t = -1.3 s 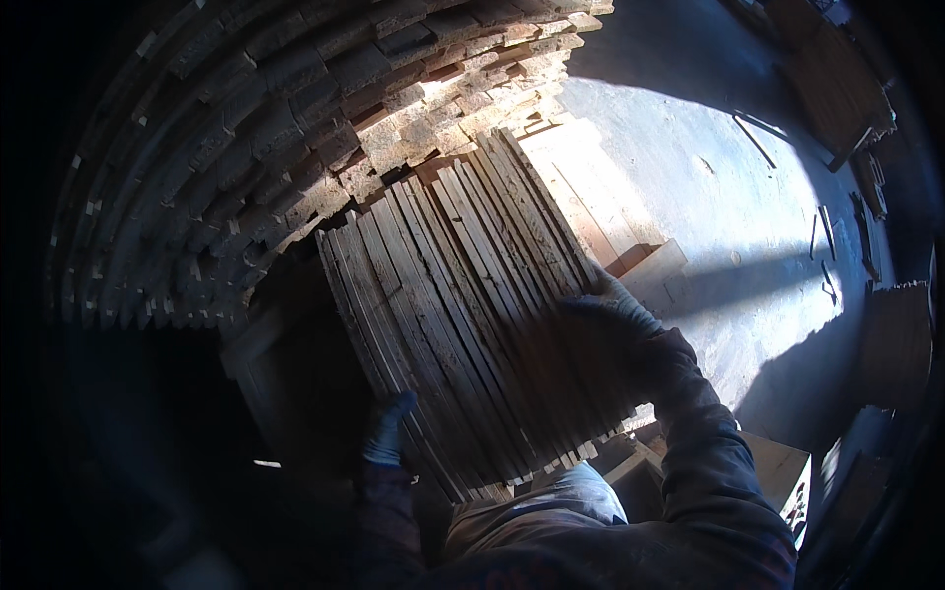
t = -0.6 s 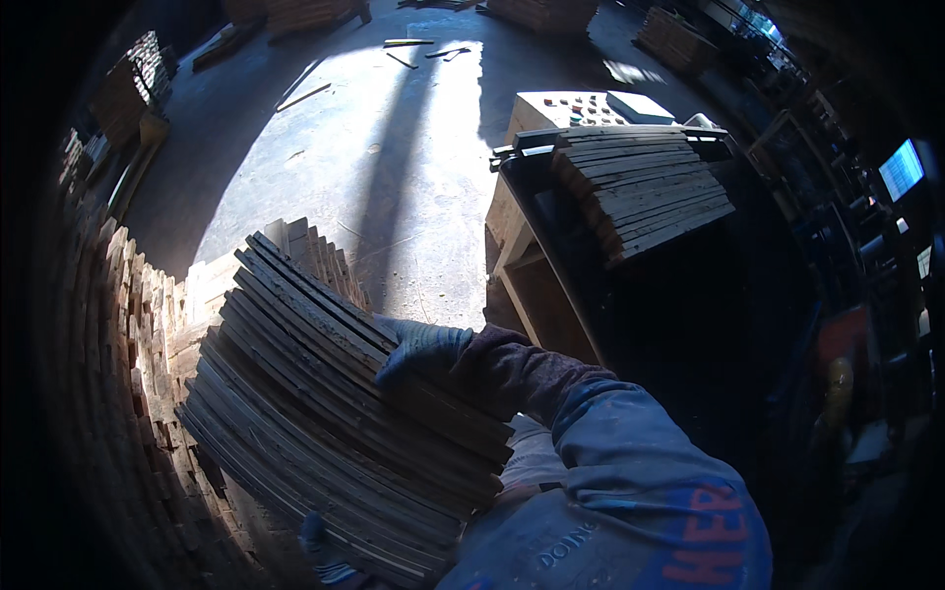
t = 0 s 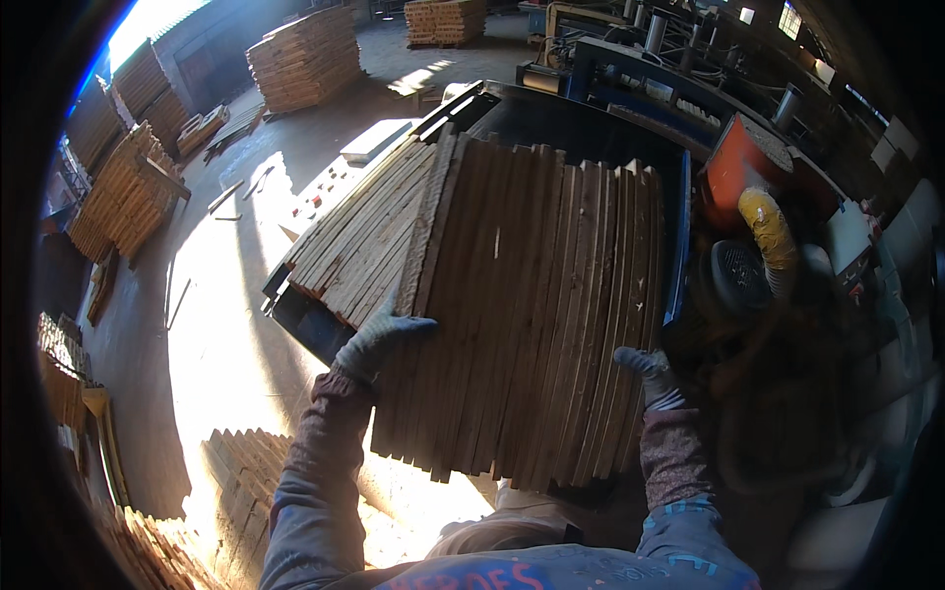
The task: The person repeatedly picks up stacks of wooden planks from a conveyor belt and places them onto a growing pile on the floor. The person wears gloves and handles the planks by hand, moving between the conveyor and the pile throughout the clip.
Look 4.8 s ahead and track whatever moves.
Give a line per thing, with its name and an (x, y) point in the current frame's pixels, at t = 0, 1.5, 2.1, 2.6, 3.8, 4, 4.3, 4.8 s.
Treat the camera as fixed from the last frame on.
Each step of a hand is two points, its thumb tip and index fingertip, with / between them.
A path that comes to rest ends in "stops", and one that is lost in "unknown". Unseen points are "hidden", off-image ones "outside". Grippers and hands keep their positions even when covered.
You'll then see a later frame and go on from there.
large bundle of wooden planks: (524, 310) (509, 277) stops
small bundle of wooden planks: hidden (305, 575) (288, 569) (237, 460) (656, 311) (609, 295) stops
single wooden plank: hidden hidden hidden hidden (242, 547) (248, 564) (224, 505) (590, 307)
left hand: (431, 321)/(419, 276) (299, 589)/outside (266, 571)/(282, 570) (232, 468)/(249, 454) (230, 523)/(230, 529) (235, 558)/(239, 564) (218, 504)/(217, 500) (537, 388)/(558, 347)
right hand: (623, 344)/(611, 339) (232, 470)/(217, 455) (257, 459)/(249, 439) (261, 483)/(258, 427) (581, 286)/(622, 266) (497, 274)/(524, 249) (242, 393)/(255, 352) (568, 399)/(608, 370)

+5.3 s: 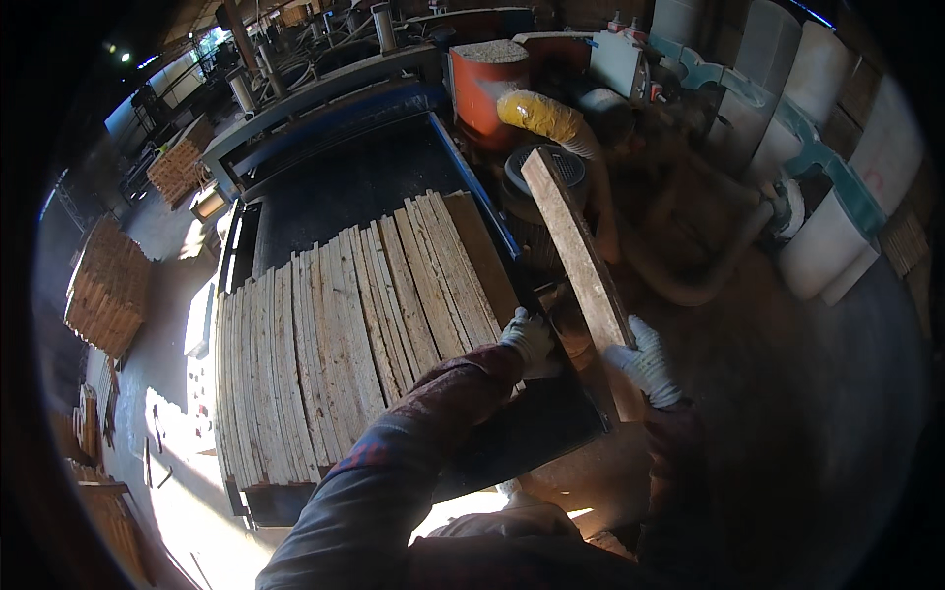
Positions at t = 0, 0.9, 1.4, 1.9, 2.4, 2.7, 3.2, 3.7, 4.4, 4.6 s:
single wooden plank: (588, 280) (491, 280) (491, 280) (491, 280) hidden hidden hidden hidden hidden hidden
left hand: (559, 371)/(544, 342) (212, 404)/(215, 411) (229, 470)/(230, 471) outside outside outside outside outside outside outside
right hand: (607, 348)/(614, 327) (580, 311)/(591, 294) (532, 487)/(547, 463) (576, 573)/(579, 551) outside outside outside outside outside outside

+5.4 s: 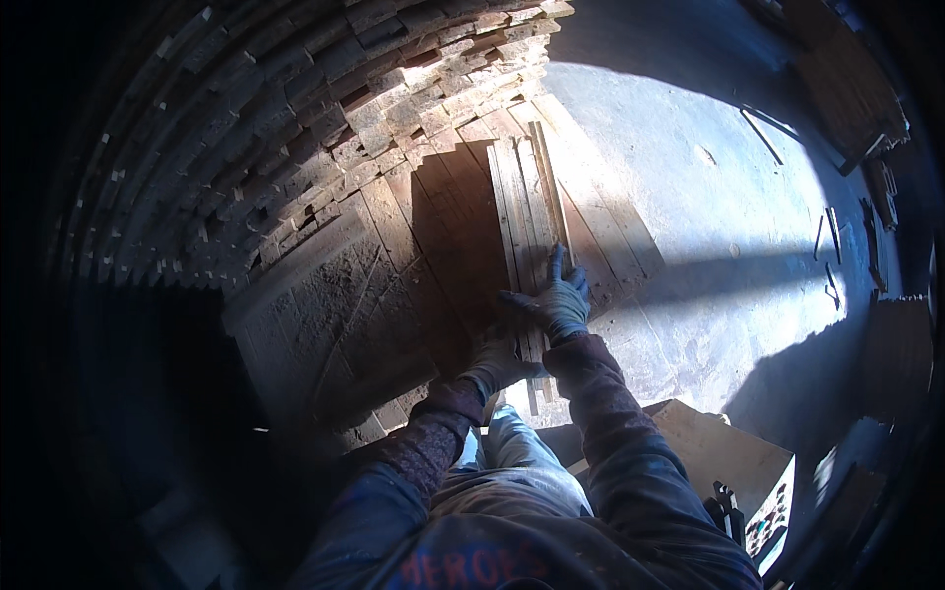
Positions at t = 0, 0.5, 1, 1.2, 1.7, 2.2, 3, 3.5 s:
large bundle of wooden planks: (534, 265) (547, 260) (552, 264) (543, 277) (445, 308) (430, 300) stops
thin stack of wooden slats: (295, 268) (295, 268) (303, 258) (318, 281) hidden hidden hidden hidden
left hand: (545, 370)/(517, 319) (359, 418)/(351, 372) (298, 295)/(297, 236) (321, 305)/(311, 256) (435, 330)/(409, 316) (257, 388)/(263, 371) (282, 390)/(296, 387) (295, 381)/(308, 382)
right hand: (506, 300)/(565, 247) (529, 305)/(581, 245) (543, 304)/(587, 241) (537, 297)/(589, 244) (458, 331)/(500, 305) (517, 314)/(541, 292) (610, 200)/(637, 188) (609, 194)/(606, 197)

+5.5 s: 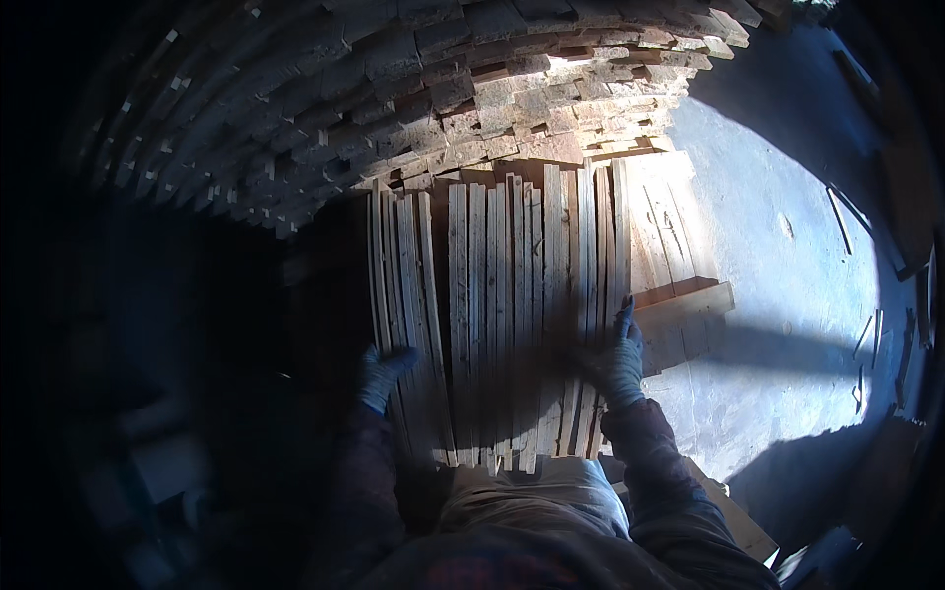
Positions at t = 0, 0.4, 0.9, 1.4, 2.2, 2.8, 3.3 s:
large bundle of wooden planks: (505, 317) (511, 310) (490, 336) (645, 545) outside outside hidden
left hand: (383, 341)/(395, 339) (395, 328)/(420, 334) (393, 342)/(399, 339) (523, 413)/(550, 393) outside (517, 384)/(514, 340) (384, 319)/(387, 308)
right hand: (573, 349)/(638, 300) (596, 343)/(623, 311) (565, 393)/(593, 355) outside outside outside (634, 316)/(653, 302)

